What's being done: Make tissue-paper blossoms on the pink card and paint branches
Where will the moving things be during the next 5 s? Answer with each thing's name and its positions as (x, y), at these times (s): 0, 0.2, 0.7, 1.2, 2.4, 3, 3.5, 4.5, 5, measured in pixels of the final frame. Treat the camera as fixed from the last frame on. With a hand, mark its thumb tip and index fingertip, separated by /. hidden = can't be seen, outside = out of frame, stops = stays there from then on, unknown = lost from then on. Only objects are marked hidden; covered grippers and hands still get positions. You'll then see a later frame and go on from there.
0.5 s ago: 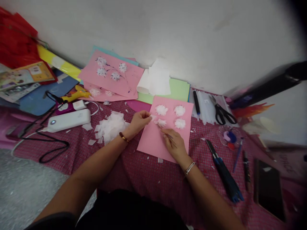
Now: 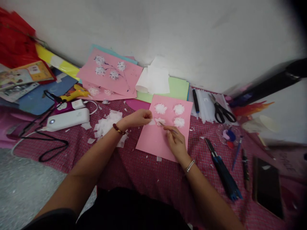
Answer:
thin wooden stick: (171, 130) (172, 130) (169, 133) (161, 133) (163, 135) (180, 137) (176, 137) (175, 132) (178, 130)
small white tissue square: (152, 122) (156, 123) (158, 122) (159, 121) (159, 122) hidden hidden hidden hidden
small white tissue square: (91, 141) (91, 141) (91, 141) (91, 141) (91, 141) (91, 141) (91, 141) (157, 119) (157, 127)
left hand: (149, 121)/(150, 122) (151, 122)/(156, 122) (153, 123)/(159, 121) (153, 122)/(159, 118) (151, 130)/(154, 129) (151, 127)/(155, 126) (84, 141)/(87, 141) (154, 117)/(153, 121) (154, 125)/(153, 128)
right hand: (169, 132)/(165, 128) (170, 131)/(165, 128) (168, 133)/(163, 131) (161, 140)/(156, 135) (162, 137)/(157, 133) (176, 134)/(171, 135) (172, 135)/(168, 136) (173, 130)/(168, 131) (176, 128)/(171, 128)

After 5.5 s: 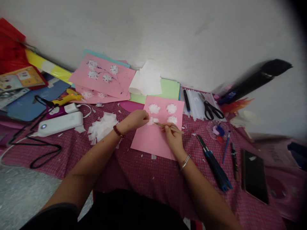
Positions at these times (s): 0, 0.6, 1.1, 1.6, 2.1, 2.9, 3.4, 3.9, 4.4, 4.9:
thin wooden stick: (169, 128) (172, 130) (167, 130) (176, 131) (173, 132) (168, 129) (167, 127) (174, 128) (167, 130) (164, 131)
small white tissue square: hidden hidden hidden hidden (92, 142) (141, 120) (150, 120) (154, 121) (155, 121) hidden
left hand: (146, 120)/(146, 124) (152, 122)/(151, 125) (151, 113)/(152, 109) (92, 113)/(91, 116) (92, 144)/(90, 145) (139, 122)/(138, 121) (147, 118)/(149, 119) (149, 123)/(152, 120) (151, 122)/(153, 119) (133, 119)/(135, 115)
right hand: (167, 126)/(162, 127) (169, 128)/(165, 130) (164, 130)/(160, 129) (172, 128)/(169, 129) (170, 130)/(166, 131) (165, 127)/(161, 128) (165, 125)/(160, 126) (171, 126)/(168, 128) (165, 128)/(160, 130) (161, 130)/(158, 130)

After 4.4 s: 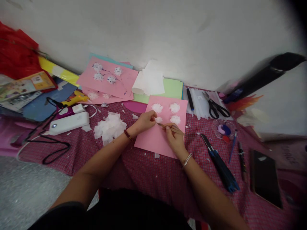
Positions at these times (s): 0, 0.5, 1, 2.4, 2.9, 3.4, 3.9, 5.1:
small white tissue square: (135, 117) (135, 117) (135, 117) (154, 118) stops
left hand: (153, 121)/(156, 118) (136, 118)/(138, 114) (136, 113)/(134, 114) (148, 115)/(151, 115) (151, 116)/(154, 115) (150, 114)/(151, 113) (152, 118)/(159, 113) (148, 114)/(149, 116)

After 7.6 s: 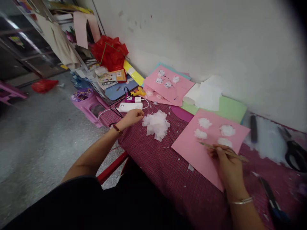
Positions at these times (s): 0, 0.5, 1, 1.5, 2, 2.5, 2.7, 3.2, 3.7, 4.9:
thin wooden stick: (224, 152) (224, 153) (225, 154) (226, 155) (223, 148) (223, 145) (223, 145) (223, 146) (223, 145) (219, 147)
small white tissue square: (145, 118) (141, 99) (127, 112) (114, 123) (205, 131) (199, 133) (195, 133) (195, 134) (204, 135) (205, 134)
small white tissue square: hidden (139, 108) (128, 141) stops
left hand: (143, 117)/(144, 117) (140, 100)/(138, 102) (116, 130)/(122, 124) (114, 123)/(113, 127) (203, 131)/(201, 135) (196, 132)/(196, 132) (193, 130)/(192, 131) (190, 135)/(191, 134) (200, 138)/(199, 139) (198, 124)/(200, 118)

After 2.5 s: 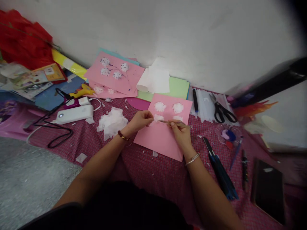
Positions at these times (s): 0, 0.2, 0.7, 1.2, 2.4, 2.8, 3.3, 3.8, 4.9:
thin wooden stick: (175, 124) (174, 124) (174, 125) (174, 124) (172, 128) (180, 126) stops
left hand: (152, 120)/(152, 120) (150, 119)/(150, 119) (149, 124)/(150, 123) (157, 125)/(157, 125) (151, 111)/(151, 105) (125, 98)/(123, 97) (80, 153)/(81, 149) (84, 157)/(80, 158) (78, 156)/(80, 158)
right hand: (172, 122)/(169, 123) (172, 123)/(169, 123) (172, 123)/(169, 122) (173, 122)/(170, 123) (170, 127)/(164, 125) (180, 123)/(175, 124) (176, 125)/(173, 125) stops

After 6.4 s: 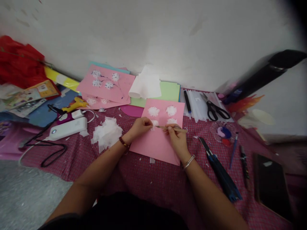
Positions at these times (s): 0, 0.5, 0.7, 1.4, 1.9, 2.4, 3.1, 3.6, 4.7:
thin wooden stick: (171, 129) (170, 130) (168, 130) (165, 131) (174, 130) (173, 130) (166, 131) (166, 128) (159, 136)
small white tissue square: hidden hidden hidden hidden hidden (102, 136) (148, 123) (146, 130) (150, 124)
left hand: (150, 127)/(151, 127) (150, 126)/(151, 127) (150, 126)/(151, 127) (145, 117)/(145, 114) (152, 126)/(154, 127) (106, 137)/(106, 133) (146, 123)/(149, 123) (144, 129)/(146, 130) (148, 121)/(148, 121)
right hand: (169, 126)/(166, 128) (167, 128)/(164, 130) (166, 129)/(162, 131) (163, 131)/(158, 130) (171, 128)/(168, 129) (169, 128)/(167, 129) (165, 129)/(162, 132) (164, 127)/(160, 129) (157, 138)/(153, 137)

